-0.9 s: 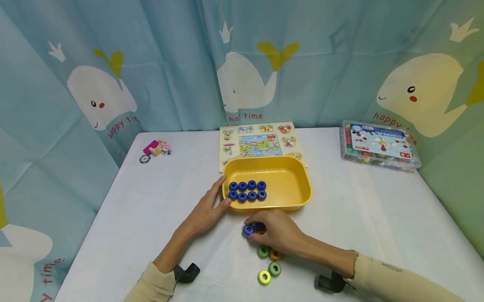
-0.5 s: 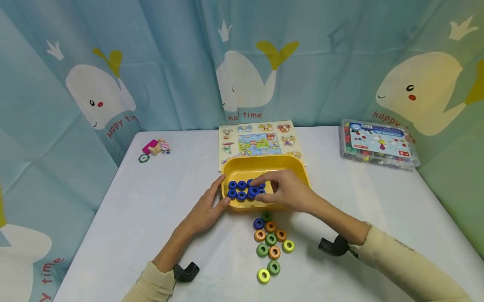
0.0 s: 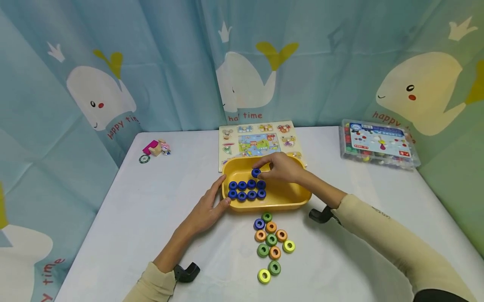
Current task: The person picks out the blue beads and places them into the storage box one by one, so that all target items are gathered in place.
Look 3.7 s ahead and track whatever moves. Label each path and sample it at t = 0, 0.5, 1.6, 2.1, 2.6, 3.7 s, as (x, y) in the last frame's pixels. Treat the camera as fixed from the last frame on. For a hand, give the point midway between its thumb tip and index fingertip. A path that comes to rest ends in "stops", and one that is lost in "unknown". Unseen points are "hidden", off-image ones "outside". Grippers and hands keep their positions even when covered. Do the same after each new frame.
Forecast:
blue ring bead: (259, 224) (259, 224) (259, 224) (259, 224) (259, 226) (271, 182)
right hand: (265, 174) (266, 175) (274, 203) (269, 225) (268, 226) (280, 189)

